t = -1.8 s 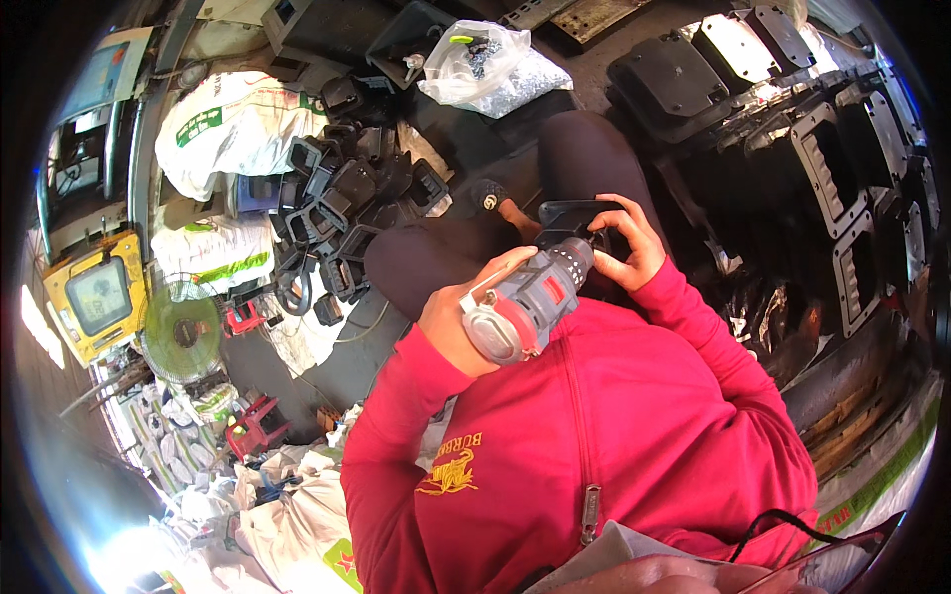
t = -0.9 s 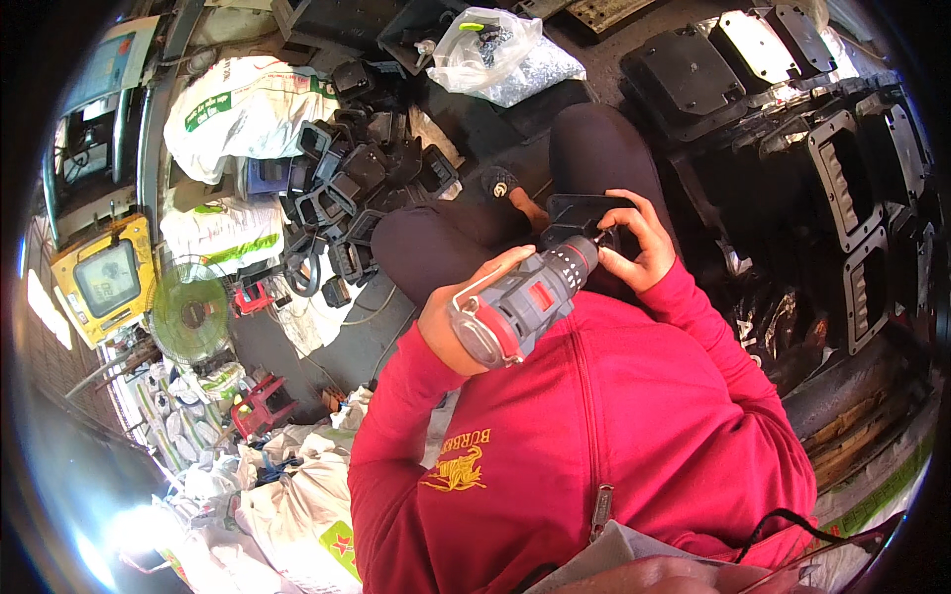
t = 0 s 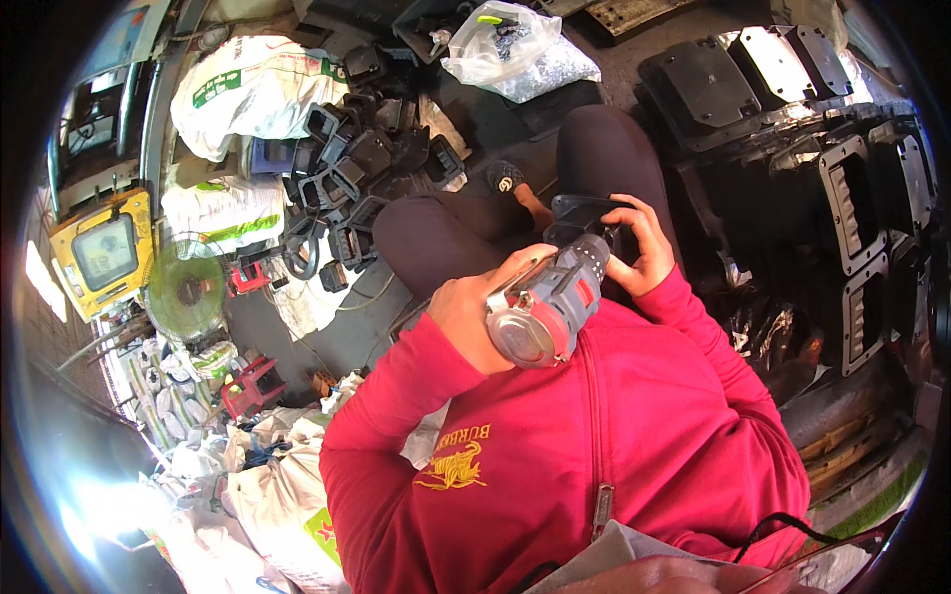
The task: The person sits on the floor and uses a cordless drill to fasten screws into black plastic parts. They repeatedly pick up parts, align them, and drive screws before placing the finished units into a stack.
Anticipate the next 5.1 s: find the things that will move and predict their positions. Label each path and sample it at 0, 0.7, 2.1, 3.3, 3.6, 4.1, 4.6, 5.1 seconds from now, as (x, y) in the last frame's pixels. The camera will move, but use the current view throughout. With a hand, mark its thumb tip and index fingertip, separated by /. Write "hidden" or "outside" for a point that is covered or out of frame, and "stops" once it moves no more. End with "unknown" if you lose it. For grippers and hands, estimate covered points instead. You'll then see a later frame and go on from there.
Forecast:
grey and red cordless drill: (547, 304) (471, 301) hidden (516, 292) stops
black plastic housing: (584, 221) (609, 249) (659, 204) (606, 214) (607, 170) (595, 163) stops
small silver screw: hidden hidden hidden (505, 188) (571, 215) (565, 203) (557, 197) hidden
left hand: (549, 347)/(554, 252) (488, 340)/(483, 280) (524, 40)/(525, 40) (478, 184)/(482, 176) (562, 215)/(568, 207) (549, 201)/(550, 192) (546, 194)/(538, 189) (556, 194)/(545, 177)
right hand: (605, 256)/(612, 221) (621, 253)/(643, 199) (691, 205)/(685, 158) (640, 197)/(659, 162) (647, 173)/(648, 154) (630, 168)/(638, 157) (618, 175)/(630, 155) (619, 176)/(632, 155)

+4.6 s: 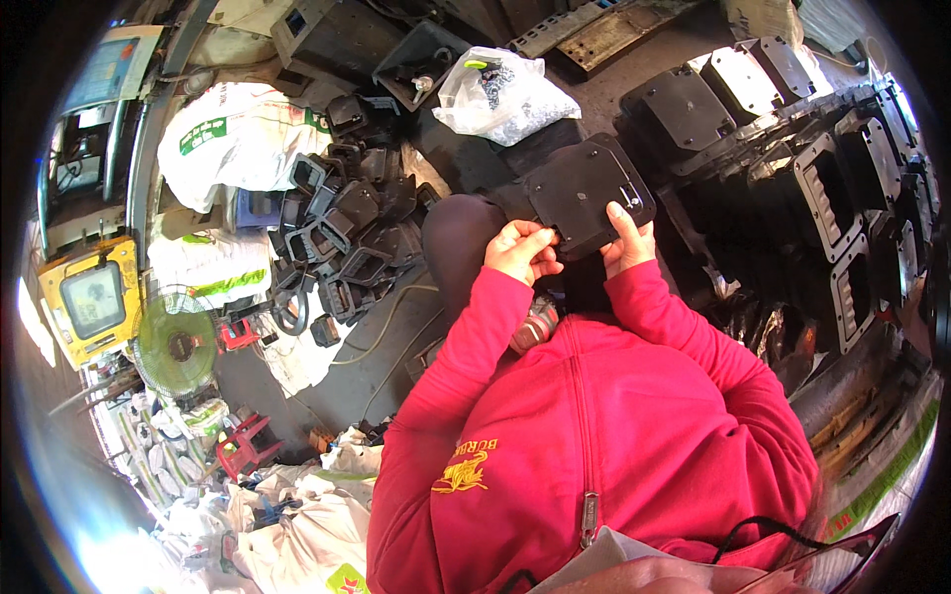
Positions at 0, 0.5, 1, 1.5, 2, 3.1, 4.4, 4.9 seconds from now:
grey and red cordless drill: (530, 325) (530, 325) (530, 325) (481, 328) (504, 337) (481, 299) (517, 297) (503, 319)
black plastic housing: (585, 195) (591, 202) (599, 208) (597, 205) (601, 202) (600, 203) (601, 203) (601, 224)
left hand: (544, 233)/(537, 229) (555, 232)/(542, 216) (503, 312)/(499, 267) (494, 361)/(476, 308) (523, 364)/(501, 288) (506, 335)/(492, 312) (518, 334)/(513, 263) (510, 352)/(507, 286)
right hand: (613, 208)/(621, 187) (614, 209)/(623, 188) (614, 216)/(618, 195) (609, 212)/(611, 196) (602, 218)/(611, 195) (590, 226)/(607, 199) (586, 232)/(594, 211) (599, 240)/(603, 201)

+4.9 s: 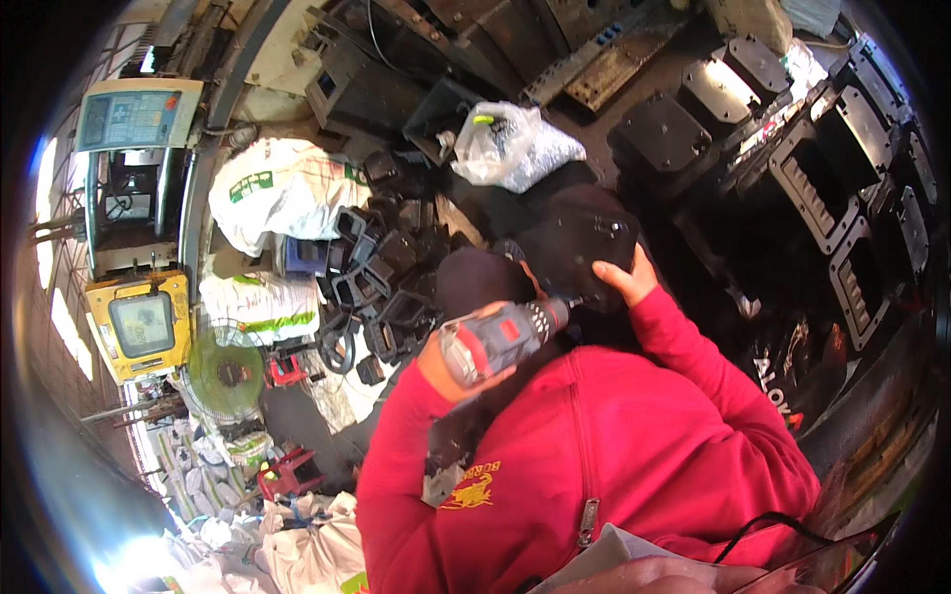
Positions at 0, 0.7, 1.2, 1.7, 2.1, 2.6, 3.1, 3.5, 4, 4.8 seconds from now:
grey and red cordless drill: (499, 339) (470, 144) (426, 180) (435, 289) (453, 302) (475, 323) (465, 329) (486, 322) (505, 326) (508, 325)
black plastic housing: (588, 252) (582, 292) (568, 310) (568, 310) (568, 310) (568, 310) (568, 310) (575, 300) (576, 298) (583, 306)
left hand: (509, 369)/(503, 311) (490, 164)/(477, 160) (452, 197)/(441, 192) (455, 321)/(443, 294) (475, 336)/(453, 291) (492, 344)/(470, 284) (485, 356)/(466, 297) (501, 356)/(483, 299) (509, 361)/(501, 305) (519, 357)/(509, 301)
right hand: (596, 268)/(601, 233) (602, 307)/(624, 251) (593, 164)/(579, 153) (543, 210)/(524, 201) (562, 220)/(545, 208) (567, 229)/(551, 215) (634, 233)/(623, 234) (584, 243)/(595, 249) (588, 248)/(601, 259) (590, 253)/(602, 264)

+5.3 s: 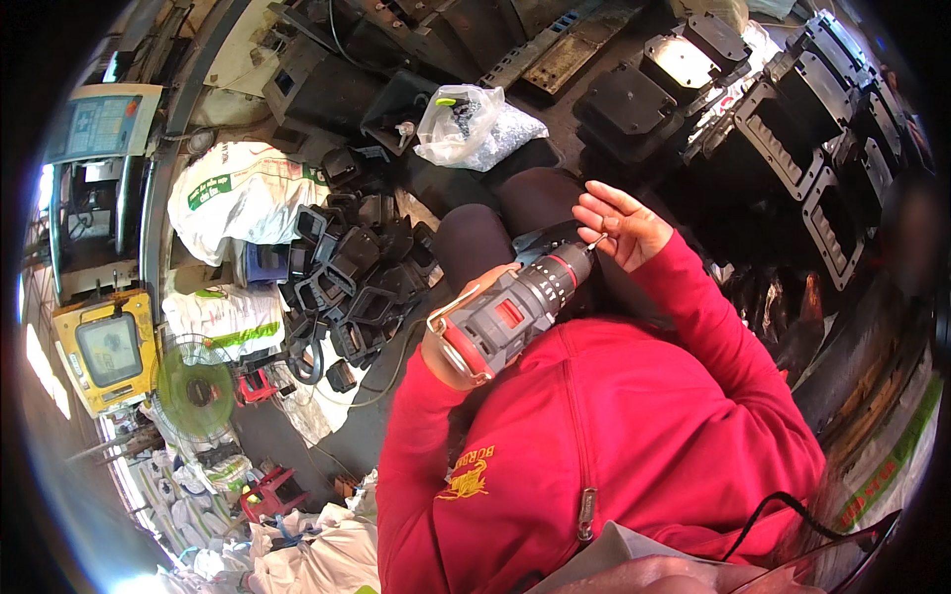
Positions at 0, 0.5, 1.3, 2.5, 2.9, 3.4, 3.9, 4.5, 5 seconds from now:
grey and red cordless drill: (508, 315) (492, 318) (463, 353) (504, 338) (519, 337) (522, 324) (529, 331) stops
black plastic housing: (562, 249) (562, 249) (556, 269) (548, 234) (548, 235) (545, 229) (551, 220) (365, 305) hidden
left hand: (525, 347)/(510, 273) (513, 355)/(501, 284) (482, 382)/(468, 317) (511, 368)/(501, 306) (529, 366)/(514, 299) (533, 359)/(519, 300) (526, 367)/(515, 312) (361, 311)/(366, 309) (290, 293)/(291, 290)
right hand: (610, 226)/(591, 183) (605, 249)/(579, 188) (591, 282)/(602, 219) (561, 248)/(574, 220) (555, 253)/(571, 226) (550, 246)/(566, 229) (579, 218)/(579, 198) (422, 392)/(372, 380) (369, 494)/(306, 524)

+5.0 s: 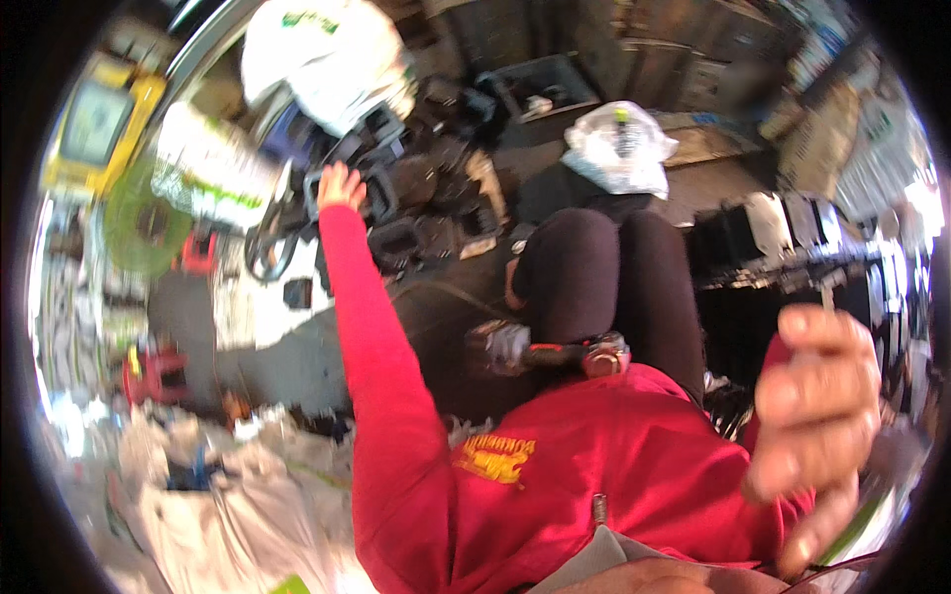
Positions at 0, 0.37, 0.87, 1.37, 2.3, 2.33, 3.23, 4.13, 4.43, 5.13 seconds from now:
grey and red cordless drill: (565, 353) (565, 353) (565, 353) (565, 353) (565, 353) (565, 353) (565, 353) (583, 365) (552, 372) (613, 374)
black plastic housing: hidden hidden (863, 292) (871, 286) (690, 315) (695, 312) (708, 325) stops
handful of silver screws: hidden hidden hidden hidden hidden hidden (735, 312) (732, 333) (723, 333) (710, 345)
left hand: (336, 172)/(333, 171) (512, 286)/(510, 253) (557, 297)/(552, 251) (593, 185)/(589, 164) (607, 160)/(606, 159) (609, 159)/(607, 159) (733, 297)/(741, 292) (574, 378)/(606, 337) (555, 410)/(570, 378) (653, 392)/(670, 348)
right hand: (772, 462)/(772, 512) (870, 289)/(880, 271) (854, 301)/(881, 279) (858, 304)/(883, 272) (698, 352)/(705, 289) (699, 349)/(718, 282) (749, 279)/(735, 260) (745, 313)/(733, 309) (734, 317)/(724, 315) (721, 331)/(710, 329)

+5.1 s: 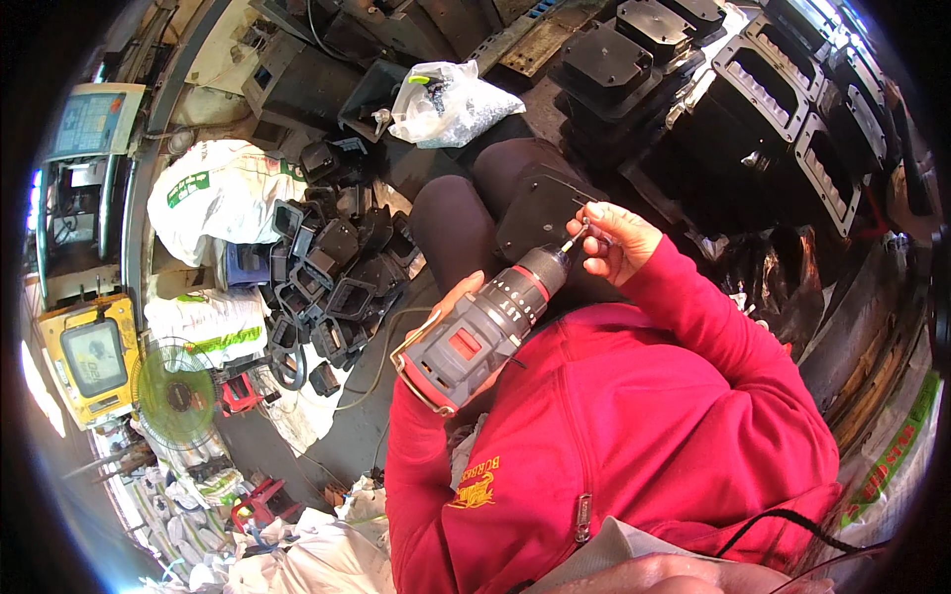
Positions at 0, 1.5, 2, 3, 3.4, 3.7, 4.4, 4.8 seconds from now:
grey and red cordless drill: (481, 330) (481, 313) (504, 307) (529, 313) (495, 306) (526, 334) (461, 349) (464, 358)
black plastic housing: (544, 220) (549, 249) stops
handful of silver screws: (594, 232) hidden hidden hidden hidden (637, 177) (595, 247) (577, 245)
left hand: (498, 336)/(482, 282) (497, 355)/(475, 270) (514, 343)/(495, 265) (537, 363)/(525, 277) (514, 347)/(496, 268) (519, 337)/(522, 287) (495, 381)/(454, 294) (481, 382)/(456, 305)
right hand: (596, 208)/(583, 214) (580, 212)/(593, 235) (582, 219)/(599, 240) (582, 231)/(602, 251) (607, 181)/(603, 206) (635, 156)/(619, 162) (594, 213)/(563, 225) (584, 232)/(572, 223)

